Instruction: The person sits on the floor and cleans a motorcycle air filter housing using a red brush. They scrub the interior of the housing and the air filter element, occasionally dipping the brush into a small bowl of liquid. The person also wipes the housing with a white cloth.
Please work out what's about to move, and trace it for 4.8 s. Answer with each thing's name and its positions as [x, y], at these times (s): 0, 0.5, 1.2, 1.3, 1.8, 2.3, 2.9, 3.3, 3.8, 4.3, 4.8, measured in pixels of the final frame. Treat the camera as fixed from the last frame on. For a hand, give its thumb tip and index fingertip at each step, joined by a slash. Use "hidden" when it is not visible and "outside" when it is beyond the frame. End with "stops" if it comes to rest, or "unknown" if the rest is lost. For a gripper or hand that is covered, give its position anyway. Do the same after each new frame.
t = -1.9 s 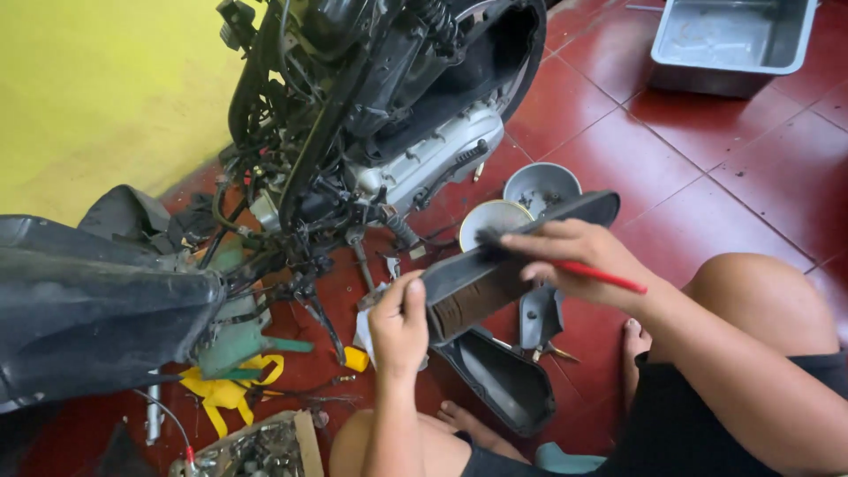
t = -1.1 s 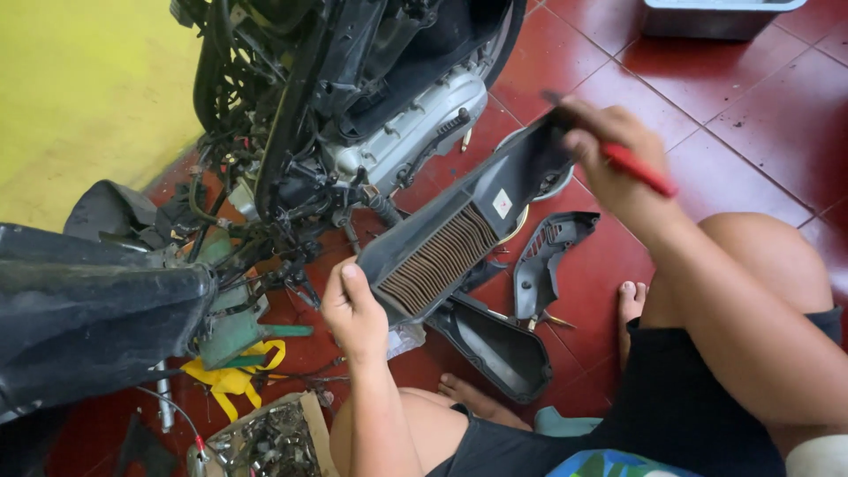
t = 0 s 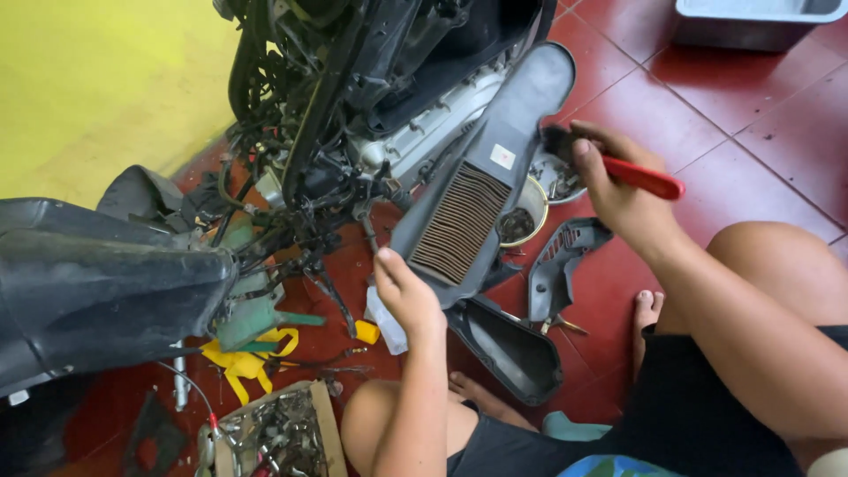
red-handled brush: [613, 168] [543, 251] [572, 227] [566, 231] [602, 179] [647, 165] [590, 205] [632, 153] [653, 138] [636, 163] [558, 221]
pleated air filter in gray frame: [486, 183] [476, 190] [483, 190] [481, 193] [498, 183] [503, 185] [502, 194] [506, 188] [506, 188] [512, 189] [485, 187]
left hand: [387, 251]/[400, 240] [400, 264]/[400, 249] [401, 261]/[408, 246] [397, 262]/[402, 249] [395, 263]/[413, 254] [390, 264]/[416, 252] [407, 264]/[425, 253] [395, 261]/[417, 250] [395, 261]/[418, 252] [403, 265]/[416, 253] [392, 266]/[413, 252]
right hand: [577, 150]/[569, 124] [495, 241]/[503, 227] [521, 213]/[525, 207] [517, 229]/[523, 222] [558, 157]/[566, 146] [606, 136]/[613, 130] [548, 184]/[559, 176] [596, 130]/[601, 132] [621, 106]/[623, 121] [591, 148]/[602, 152] [515, 207]/[536, 202]

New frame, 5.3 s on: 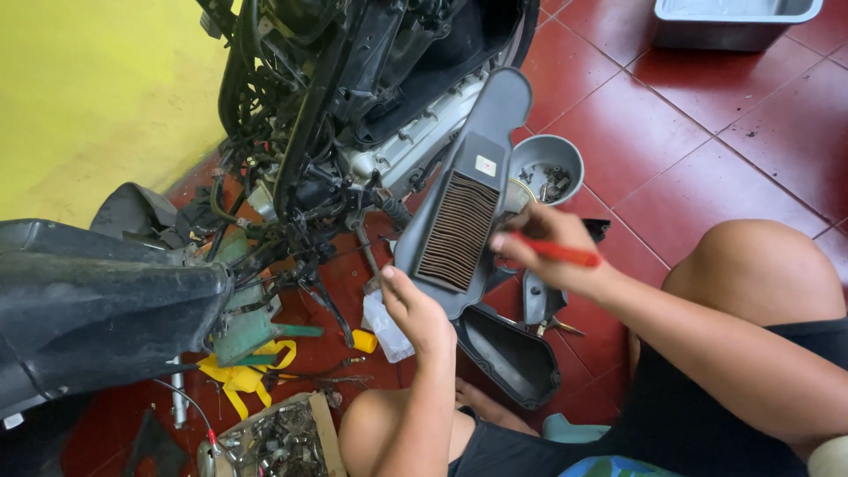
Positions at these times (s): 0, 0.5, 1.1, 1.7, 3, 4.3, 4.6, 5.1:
red-handled brush: [541, 248] [567, 216] [577, 205] [546, 266] [544, 241] [600, 174] [585, 183] [542, 230]
pleated air filter in gray frame: [472, 196] [477, 194] [486, 206] [501, 210] [518, 244] [498, 245] [518, 258] [504, 271]
left hand: [391, 272]/[400, 257] [389, 270]/[396, 254] [398, 266]/[410, 254] [416, 269]/[437, 258] [452, 263]/[466, 258] [434, 263]/[446, 255] [445, 266]/[459, 256] [464, 260]/[470, 255]
right hand: [487, 247]/[506, 234] [512, 211]/[526, 203] [530, 193]/[544, 194] [498, 279]/[502, 265] [493, 248]/[517, 241] [543, 169]/[555, 191] [528, 184]/[546, 187] [507, 229]/[536, 233]

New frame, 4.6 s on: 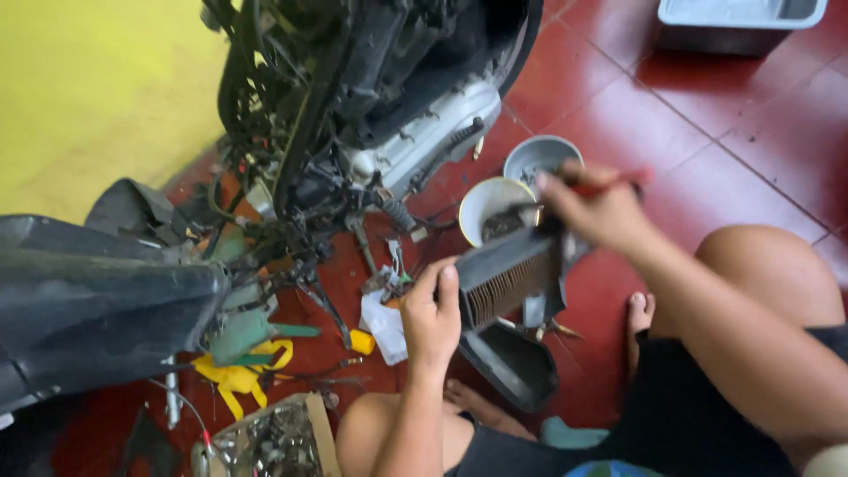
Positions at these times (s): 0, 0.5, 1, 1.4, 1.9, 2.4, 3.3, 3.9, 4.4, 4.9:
red-handled brush: [591, 189] [546, 236] [551, 216] [573, 267] [583, 276] [553, 308] [538, 319] [553, 286] [542, 291] [543, 289]
pleated air filter in gray frame: [523, 264] [506, 276] [496, 268] [461, 228] [357, 235] [351, 253] [404, 257] [425, 303] [454, 327] [464, 337]
black air filter housing cover: [510, 364] [510, 364] [510, 364] [510, 364] [510, 364] [510, 364] [493, 333] [489, 338] [510, 332] [518, 334]
left hand: [449, 269]/[463, 259] [466, 263]/[472, 258] [442, 255]/[447, 250] [345, 259]/[359, 248] [256, 312]/[269, 297] [254, 335]/[265, 309] [318, 293]/[334, 279] [372, 298]/[378, 291] [393, 329]/[397, 321] [403, 329]/[406, 326]
right hand: [533, 189]/[551, 193] [511, 233]/[539, 238] [528, 228]/[547, 222] [544, 277]/[549, 264] [549, 276]/[555, 279] [535, 317]/[555, 331] [546, 336]/[560, 326] [545, 297]/[554, 300] [544, 308]/[550, 304] [539, 304]/[547, 302]

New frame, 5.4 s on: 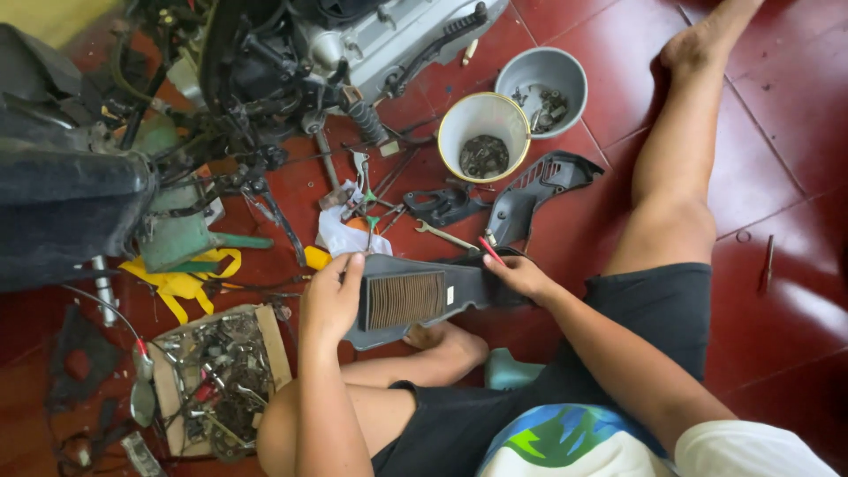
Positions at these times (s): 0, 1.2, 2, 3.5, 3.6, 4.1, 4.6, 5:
red-handled brush: [494, 256] [557, 212] [543, 223] [545, 209] [542, 209] [546, 209] [558, 204] [556, 201]
pleated air filter in gray frame: [437, 294] [440, 252] [458, 266] [448, 249] [447, 251] [437, 242] [465, 242] [463, 251]
black air filter housing cover: [497, 288] [458, 291] stops
left hand: [360, 254]/[362, 258] [356, 237]/[351, 233] [416, 282]/[404, 273] [381, 247]/[360, 243] [383, 252]/[364, 249] [353, 233]/[349, 225] [389, 242]/[387, 238] [392, 256]/[388, 247]
right hand: [486, 261]/[491, 273] [515, 219]/[527, 215] [522, 214]/[523, 229] [525, 206]/[526, 197] [522, 205]/[525, 200] [521, 209]/[528, 208] [541, 199]/[547, 198] [529, 200]/[539, 205]

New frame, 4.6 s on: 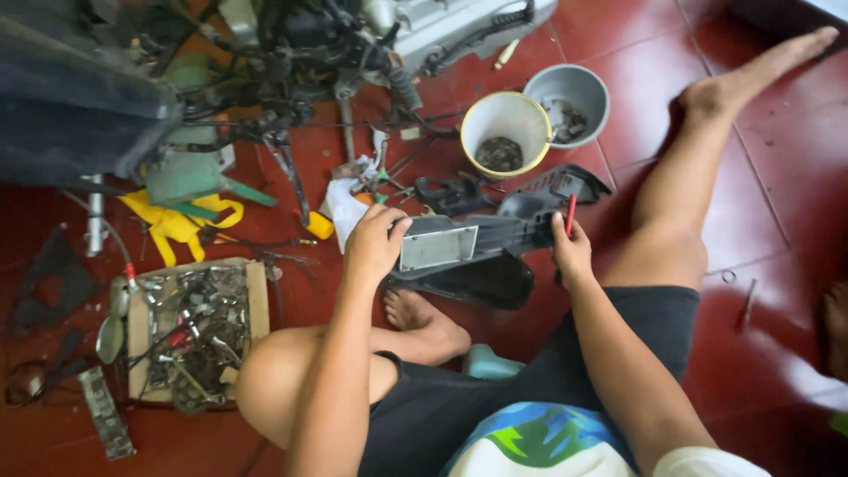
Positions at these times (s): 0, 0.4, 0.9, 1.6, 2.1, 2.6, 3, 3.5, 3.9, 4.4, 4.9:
red-handled brush: [568, 225] [567, 221] [594, 198] [548, 239] [536, 233] [540, 232] [521, 255] [530, 246] [530, 241] stops
pleated air filter in gray frame: [477, 241] [471, 251] [501, 239] [433, 215] [437, 221] [447, 249] [453, 273] stops
black air filter housing cover: [477, 282] [477, 282] [477, 282] [477, 282] [477, 282] [477, 282] [477, 282] [477, 282] [477, 282] [465, 235] [468, 232]
left hand: [410, 222]/[407, 219] [404, 241]/[400, 233] [453, 249]/[439, 222] [414, 198]/[409, 201] [383, 201]/[381, 202] [366, 231]/[348, 244] [377, 256]/[361, 261] [386, 265]/[377, 273] [390, 267]/[380, 276] [399, 276]/[375, 272] [397, 282]/[374, 272]
right hand: [554, 216]/[558, 218] [543, 216]/[550, 223] [546, 212]/[573, 177] [528, 237]/[530, 255] [519, 234]/[521, 245] [515, 242]/[526, 240] [515, 275]/[527, 270] [521, 266]/[539, 255] [520, 256]/[536, 246] stops

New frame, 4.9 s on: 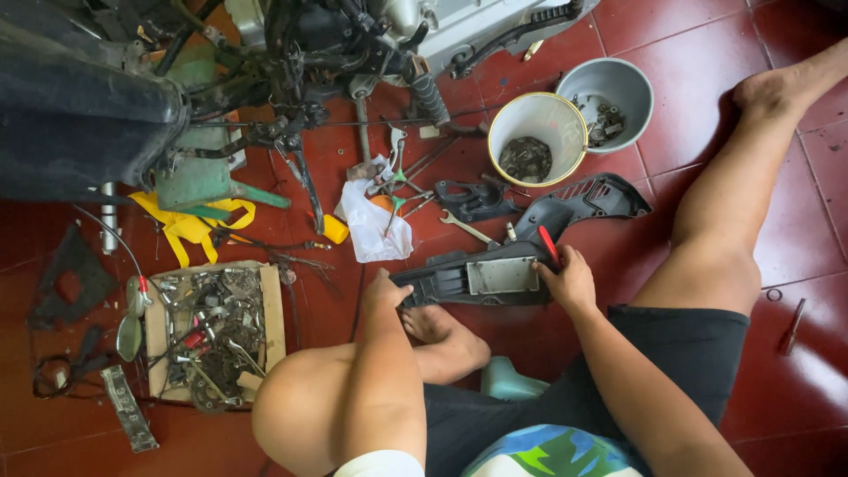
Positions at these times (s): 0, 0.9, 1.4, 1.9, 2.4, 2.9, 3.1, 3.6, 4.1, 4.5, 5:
red-handled brush: [550, 248] [562, 260] [575, 239] [577, 251] [516, 398] [549, 357] [625, 316] [511, 317] [492, 341] [523, 317] [558, 304]
pleated air filter in gray frame: [472, 278] [482, 279] [487, 263] [491, 262] hidden hidden hidden hidden hidden hidden hidden
black air filter housing cover: [485, 257] [469, 268] [428, 289] [365, 389] hidden hidden hidden hidden hidden hidden hidden
left hand: [409, 288]/[386, 276] [423, 277]/[418, 266] [431, 277]/[420, 258] [444, 268]/[433, 254] [408, 211]/[471, 248] [418, 225]/[415, 191] [397, 219]/[408, 198] [396, 247]/[410, 240] [394, 255]/[401, 248] [377, 233]/[404, 212] [430, 225]/[442, 256]
right hand: [536, 268]/[555, 255] [536, 271]/[561, 267] [550, 257]/[571, 250] [542, 260]/[561, 254] [506, 370]/[495, 358] [561, 348]/[540, 314] [628, 288]/[582, 268] [476, 275]/[460, 254] [459, 314]/[446, 286] [489, 278]/[470, 261] [514, 260]/[496, 253]

